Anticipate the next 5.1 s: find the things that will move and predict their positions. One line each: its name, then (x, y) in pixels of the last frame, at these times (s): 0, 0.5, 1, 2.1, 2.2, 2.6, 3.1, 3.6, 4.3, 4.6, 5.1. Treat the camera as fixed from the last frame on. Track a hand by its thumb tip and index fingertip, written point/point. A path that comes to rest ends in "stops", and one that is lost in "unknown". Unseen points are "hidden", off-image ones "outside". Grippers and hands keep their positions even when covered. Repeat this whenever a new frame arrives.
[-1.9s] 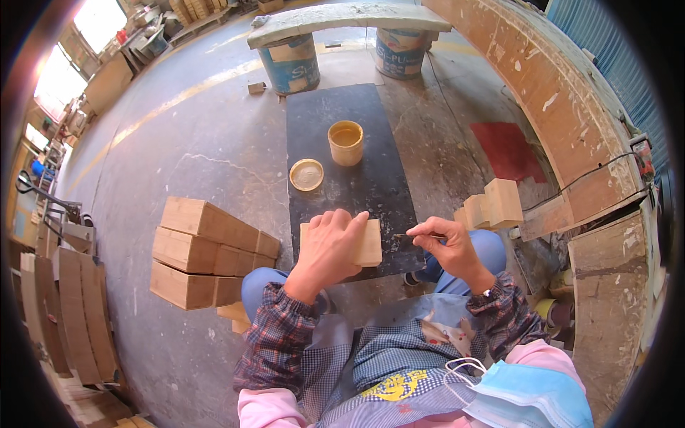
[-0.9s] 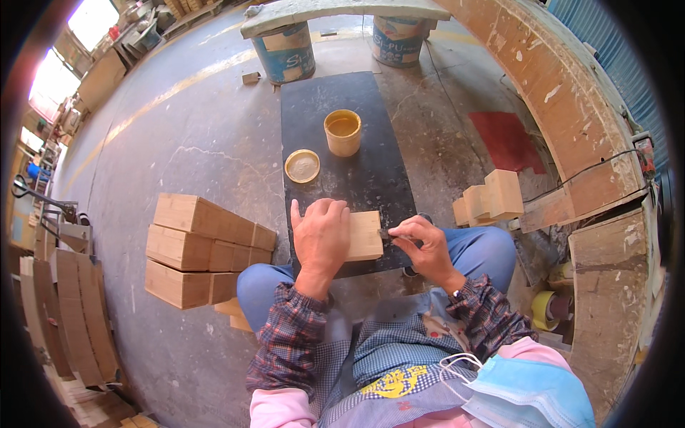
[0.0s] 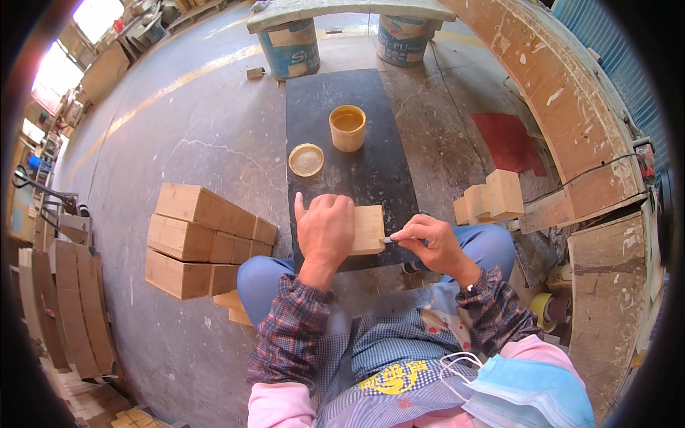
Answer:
rectangular bamboo box: (344, 231) (343, 231) (344, 230) (343, 230) (344, 231) (344, 231) (344, 231) (345, 231) (349, 228) (346, 217) (338, 220)
small metal putty scraper: (391, 240) (393, 227) (391, 239) (396, 227) (392, 222) (397, 238) (392, 238) (392, 227) (408, 241) (409, 229) (386, 219)
left hand: (349, 203)/(347, 204) (349, 203)/(347, 204) (348, 203)/(346, 205) (348, 203)/(346, 205) (348, 203)/(346, 205) (349, 203)/(346, 207) (349, 203)/(346, 207) (348, 203)/(345, 208) (329, 256)/(316, 207) (346, 246)/(330, 190) (350, 244)/(343, 193)
right hand: (400, 243)/(395, 238) (400, 234)/(395, 229) (395, 246)/(389, 239) (399, 233)/(393, 229) (398, 230)/(392, 224) (404, 241)/(396, 236) (398, 242)/(392, 237) (399, 232)/(395, 226) (420, 241)/(411, 238) (421, 232)/(412, 229) (391, 228)/(389, 218)

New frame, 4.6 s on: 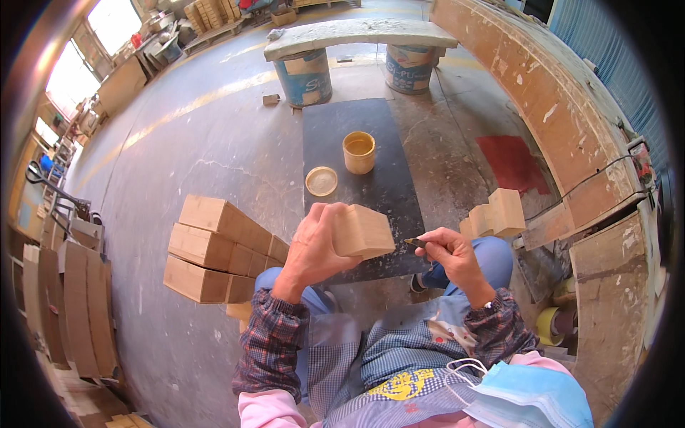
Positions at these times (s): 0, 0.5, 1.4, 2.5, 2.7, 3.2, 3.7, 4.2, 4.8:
rectangular bamboo box: (359, 231) (351, 235) (353, 254) (361, 254) (358, 244) (350, 231) (355, 235) stops
small metal putty scraper: (415, 242) (394, 234) (363, 222) (379, 239) (378, 268) (405, 195) (369, 147) (365, 154) (370, 143)
left hand: (358, 258)/(344, 207) (361, 257)/(355, 210) (347, 283)/(342, 219) (357, 283)/(354, 219) (358, 272)/(351, 212) (353, 257)/(325, 198) (352, 263)/(329, 218) stops
right hand: (426, 245)/(417, 242) (398, 242)/(397, 232) (374, 230)/(369, 222) (389, 245)/(382, 239) (390, 270)/(384, 267) (412, 200)/(412, 198) (374, 146)/(377, 145) (365, 151)/(368, 149) (374, 140)/(378, 138)

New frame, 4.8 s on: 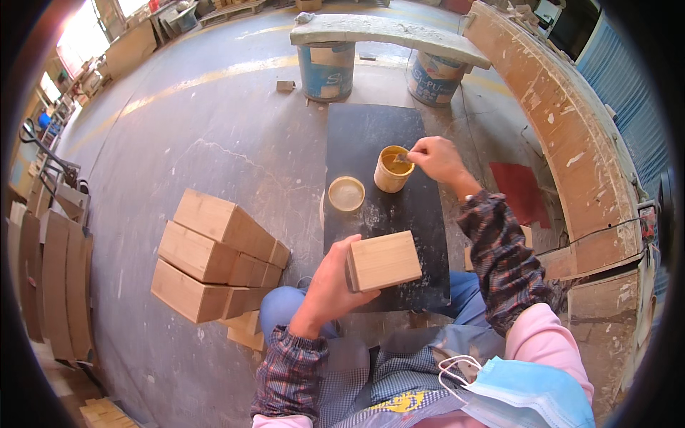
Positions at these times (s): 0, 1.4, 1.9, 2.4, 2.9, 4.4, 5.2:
rectangular bamboo box: (383, 261) (409, 261) (392, 253) (389, 260) (381, 261) (533, 244) (526, 238)
small metal putty scraper: (404, 158) (477, 266) (457, 280) (490, 255) (490, 249) hidden hidden
left hand: (376, 292)/(358, 237) (406, 289)/(404, 229) (401, 280)/(366, 240) (409, 280)/(401, 223) (371, 296)/(344, 249) (512, 427)/(545, 292) (464, 334)/(430, 270)
right hand: (409, 156)/(412, 155) (488, 270)/(483, 266) (469, 286)/(465, 273) (492, 272)/(484, 267) (492, 267)/(482, 265) (552, 248)/(544, 248) (552, 251)/(550, 252)

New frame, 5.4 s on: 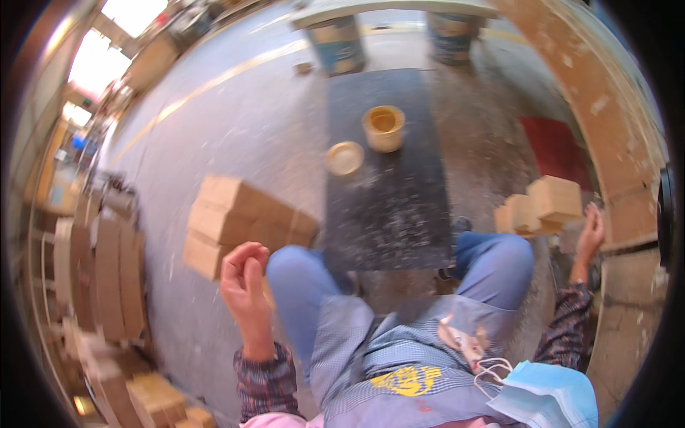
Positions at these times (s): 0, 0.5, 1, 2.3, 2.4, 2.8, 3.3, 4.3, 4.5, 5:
small metal putty scraper: hidden hidden hidden (444, 222) (437, 216) (420, 225) (422, 243) (422, 207) (417, 192) (415, 174)
bamboo box with recessed panel: hidden (287, 298) (290, 306) (372, 232) (372, 231) (368, 224) (382, 228) (373, 219) (375, 215) (376, 194)
left hand: (253, 267)/(252, 250) (295, 308)/(269, 303) (300, 314)/(274, 301) (339, 226)/(350, 220) (343, 219)/(353, 215) (344, 215)/(319, 192) (372, 201)/(359, 172) (375, 249)/(358, 228) (354, 214)/(346, 208) (346, 170)/(346, 175)
right hand: (592, 209)/(590, 202) (548, 154)/(543, 140) (498, 142)/(491, 129) (449, 234)/(443, 224) (440, 228)/(434, 228) (424, 232)/(417, 238) (426, 250)/(420, 254) (428, 213)/(424, 211) (425, 199)/(418, 198) (423, 180)/(418, 180)

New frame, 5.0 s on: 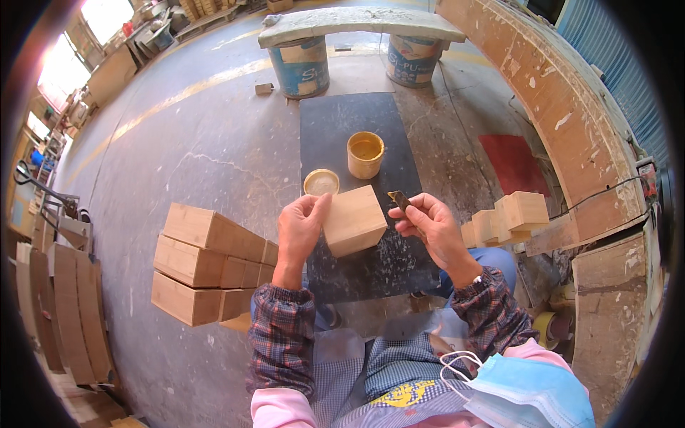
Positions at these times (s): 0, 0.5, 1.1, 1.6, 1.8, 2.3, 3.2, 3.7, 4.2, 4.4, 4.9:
small metal putty scraper: (399, 200) (387, 199) (393, 211) (389, 228) (419, 213) (419, 210) (389, 207) (389, 209) (393, 216) (389, 201) (391, 207)
left hand: (327, 198)/(325, 203) (354, 249)/(318, 190) (353, 249)/(322, 190) (357, 247)/(319, 187) (386, 228)/(353, 179) (365, 199)/(358, 189) (350, 209)/(343, 191) unknown
right hand: (408, 205)/(403, 205) (395, 201)/(394, 200) (399, 220)/(395, 213) (400, 231)/(400, 225) (424, 221)/(422, 217) (427, 219)/(425, 214) (400, 215)/(393, 206) (398, 212)/(391, 206) (402, 215)/(394, 212) (398, 206)/(391, 204) (402, 208)/(392, 207)

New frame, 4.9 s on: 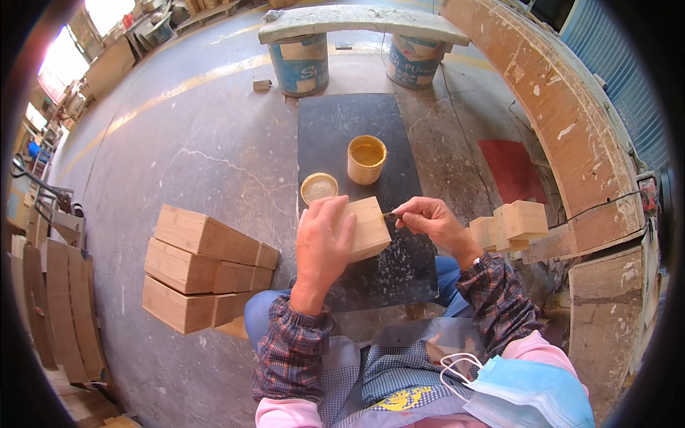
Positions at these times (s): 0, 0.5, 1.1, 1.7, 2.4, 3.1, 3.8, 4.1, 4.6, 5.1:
small metal putty scraper: (392, 215) (421, 232) (432, 236) (399, 259) (401, 258) (402, 258) (402, 253) (409, 273) (418, 265) (415, 247)
bamboo box with recessed panel: (356, 229) (350, 229) (362, 242) (352, 251) (354, 251) (354, 252) (354, 252) (355, 251) (358, 250) (378, 265)
left hand: (349, 216)/(342, 198) (353, 258)/(311, 199) (371, 269)/(362, 210) (375, 276)/(364, 216) (377, 274)/(367, 217) (377, 273)/(367, 217) (378, 273)/(368, 217) (372, 276)/(353, 212) (358, 283)/(310, 240) (387, 309)/(357, 271)
right hand: (403, 217)/(393, 215) (431, 228)/(423, 228) (443, 234)/(435, 234) (408, 259)/(400, 255) (411, 263)/(405, 257) (413, 261)/(407, 258) (412, 259)/(404, 257) (419, 272)/(412, 271) (428, 263)/(420, 260) (422, 251)/(416, 244)

